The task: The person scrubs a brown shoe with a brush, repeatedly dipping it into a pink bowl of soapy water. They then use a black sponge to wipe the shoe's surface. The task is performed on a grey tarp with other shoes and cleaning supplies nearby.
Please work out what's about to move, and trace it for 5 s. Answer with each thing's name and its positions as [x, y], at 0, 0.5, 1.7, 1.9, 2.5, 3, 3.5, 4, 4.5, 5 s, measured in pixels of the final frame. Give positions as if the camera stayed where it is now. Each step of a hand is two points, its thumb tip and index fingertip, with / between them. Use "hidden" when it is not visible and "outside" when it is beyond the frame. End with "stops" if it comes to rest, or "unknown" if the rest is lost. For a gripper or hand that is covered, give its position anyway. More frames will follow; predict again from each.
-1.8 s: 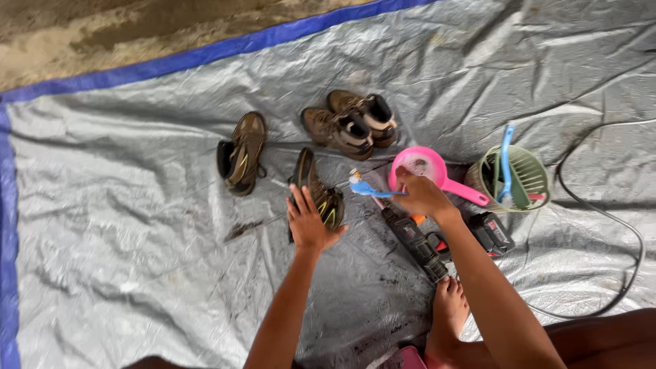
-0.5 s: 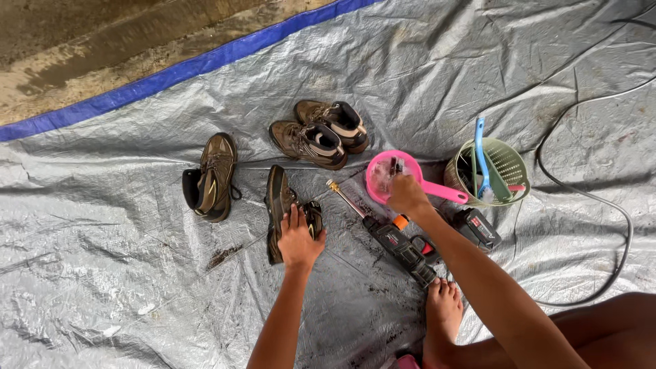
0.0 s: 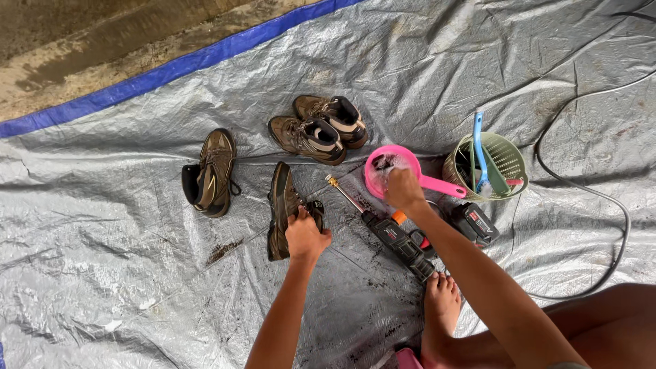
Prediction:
brown hiking shoe: [289, 208] [292, 209] [307, 214] [304, 220] [305, 237] [302, 232] stops
black scrubbing sponge: hidden hidden hidden hidden hidden [333, 185] [318, 219] [319, 217] stops
left hand: [325, 231]/[304, 211] [326, 234]/[307, 213] [291, 225]/[287, 213] [289, 229]/[283, 217] [289, 232]/[300, 238] [300, 237]/[287, 232] [298, 243]/[292, 233] stops
right hand: [387, 195]/[394, 179] [376, 189]/[386, 177] [375, 174]/[387, 177] [371, 176]/[381, 180] [375, 175]/[389, 173] [333, 194]/[337, 180] [316, 233]/[309, 203] [316, 230]/[309, 202] [317, 225]/[312, 200] [320, 229]/[315, 201]

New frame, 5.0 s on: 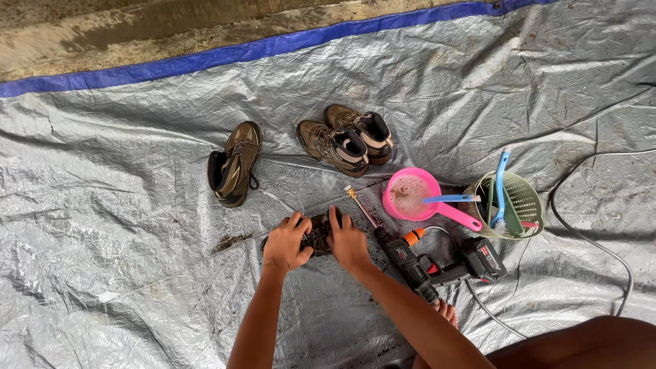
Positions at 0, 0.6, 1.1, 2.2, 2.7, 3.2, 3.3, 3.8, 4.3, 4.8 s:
black scrubbing sponge: [336, 220] [329, 209] [336, 208] [338, 213] [330, 210] [328, 215] [332, 238] stops
right hand: [331, 235]/[332, 207] [322, 218]/[328, 194] [326, 218]/[334, 194] [332, 217]/[335, 198] [325, 216]/[327, 195] [323, 220]/[325, 200] [327, 243]/[328, 222] [326, 242]/[328, 220] [329, 249]/[329, 225] [330, 247]/[326, 228]

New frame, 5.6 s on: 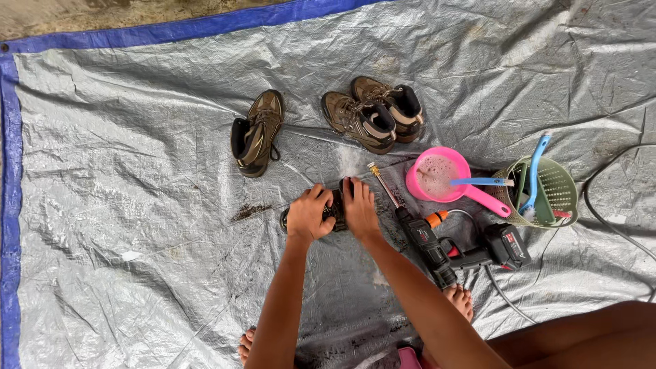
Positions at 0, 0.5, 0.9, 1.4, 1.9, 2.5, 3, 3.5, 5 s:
black scrubbing sponge: [347, 192] [347, 187] [350, 196] [349, 191] [354, 189] [361, 180] [365, 181] [358, 182] [346, 185]
right hand: [343, 194]/[344, 178] [342, 189]/[343, 172] [350, 200]/[346, 183] [348, 193]/[344, 176] [350, 191]/[352, 176] [355, 182]/[361, 167] [357, 182]/[364, 168] [353, 185]/[358, 168] [338, 186]/[340, 174]

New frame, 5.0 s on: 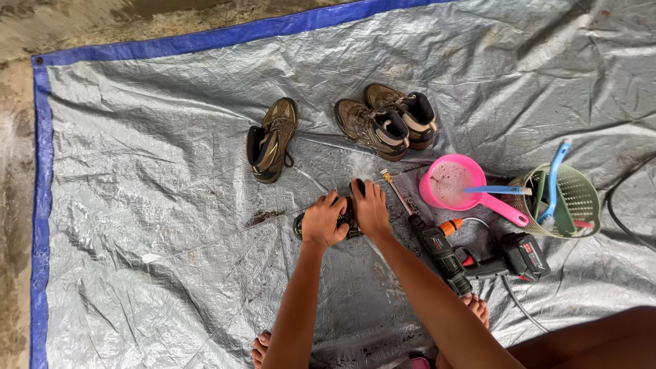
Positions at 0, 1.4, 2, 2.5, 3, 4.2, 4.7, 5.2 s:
black scrubbing sponge: [359, 192] [367, 225] [360, 225] [361, 224] [362, 226] [378, 207] [380, 210] [391, 217]
right hand: [351, 193]/[353, 180] [364, 228]/[358, 210] [356, 227]/[361, 209] [355, 227]/[359, 209] [356, 231]/[359, 214] [370, 210]/[372, 195] [371, 214]/[374, 198] [383, 217]/[386, 200]

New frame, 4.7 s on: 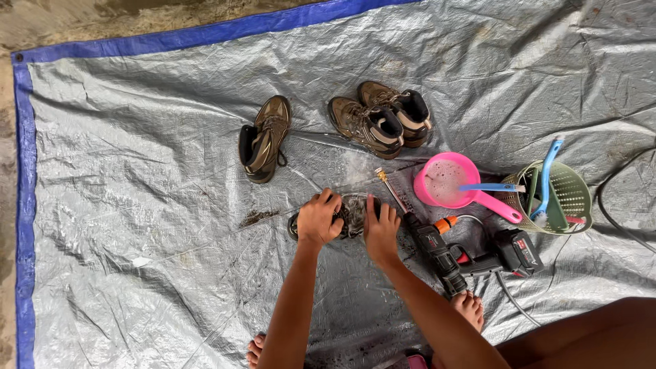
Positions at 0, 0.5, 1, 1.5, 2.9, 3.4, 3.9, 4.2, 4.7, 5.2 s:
black scrubbing sponge: [374, 209] [385, 216] [364, 215] [371, 206] [355, 196] [359, 211] [359, 216] [349, 193] [357, 190] [369, 189]
right hand: [366, 213]/[369, 197] [378, 216]/[380, 199] [358, 222]/[359, 203] [364, 210]/[366, 191] [351, 201]/[349, 180] [354, 217]/[354, 196] [356, 225]/[353, 202] [343, 201]/[341, 179] [350, 195]/[353, 176] [362, 196]/[366, 175]

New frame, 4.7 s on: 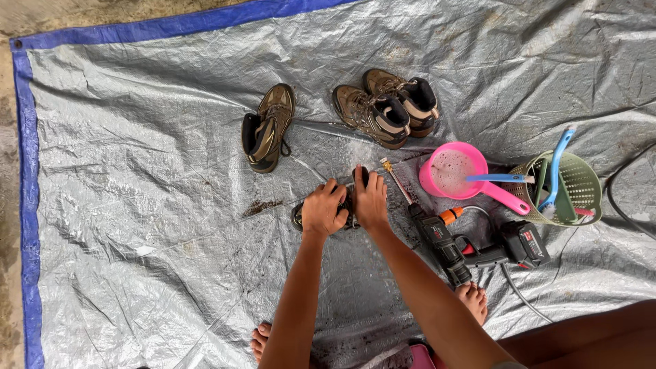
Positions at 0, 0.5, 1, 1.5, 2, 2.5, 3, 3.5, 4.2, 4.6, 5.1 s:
black scrubbing sponge: [362, 180] [374, 179] [375, 188] [376, 194] [383, 197] [374, 212] [371, 213] [365, 205] [367, 205] [354, 186] [350, 182]
right hand: [355, 185]/[357, 166] [367, 186]/[371, 165] [367, 197]/[371, 175] [371, 200]/[373, 181] [377, 203]/[379, 183] [368, 218]/[370, 197] [367, 221]/[365, 200] [360, 211]/[360, 190] [364, 213]/[358, 193] [354, 193]/[343, 178] [347, 188]/[341, 171]

